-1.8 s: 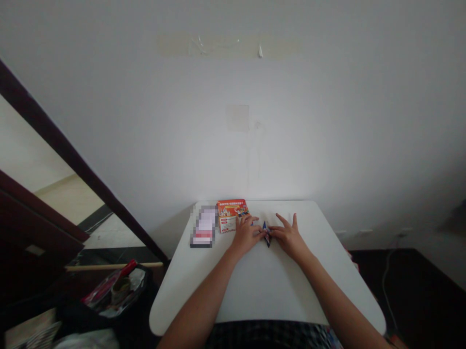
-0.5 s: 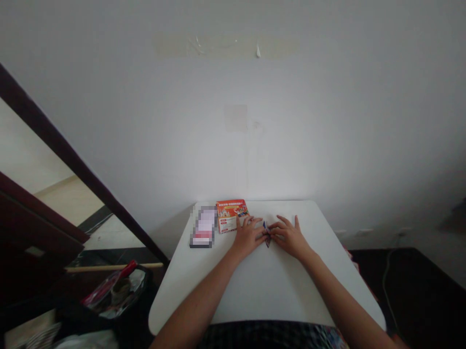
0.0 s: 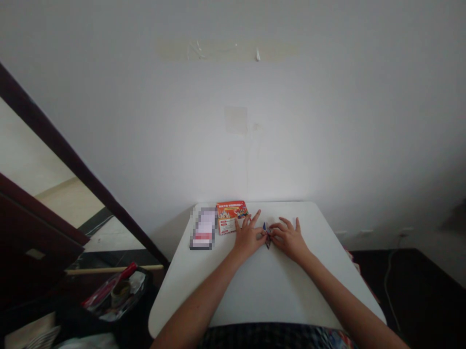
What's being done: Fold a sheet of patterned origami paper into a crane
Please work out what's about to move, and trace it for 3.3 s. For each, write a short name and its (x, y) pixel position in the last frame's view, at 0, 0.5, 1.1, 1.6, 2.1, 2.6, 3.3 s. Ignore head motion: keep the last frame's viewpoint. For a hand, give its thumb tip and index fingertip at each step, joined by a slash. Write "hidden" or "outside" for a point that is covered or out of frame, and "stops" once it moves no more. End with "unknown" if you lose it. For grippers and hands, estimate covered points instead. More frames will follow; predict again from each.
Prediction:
dark patterned folded origami paper: (267, 235) (267, 235) (267, 235) (267, 234) (282, 218) (269, 228) (269, 225)
left hand: (266, 238)/(266, 236) (266, 241)/(266, 236) (266, 241)/(263, 225) (266, 241)/(261, 222) (264, 241)/(265, 225) stops
right hand: (272, 239)/(271, 237) (272, 237)/(271, 232) (269, 226)/(268, 226) (269, 229)/(269, 226) (283, 220)/(285, 220) (272, 226)/(273, 228) (271, 227)/(271, 226)

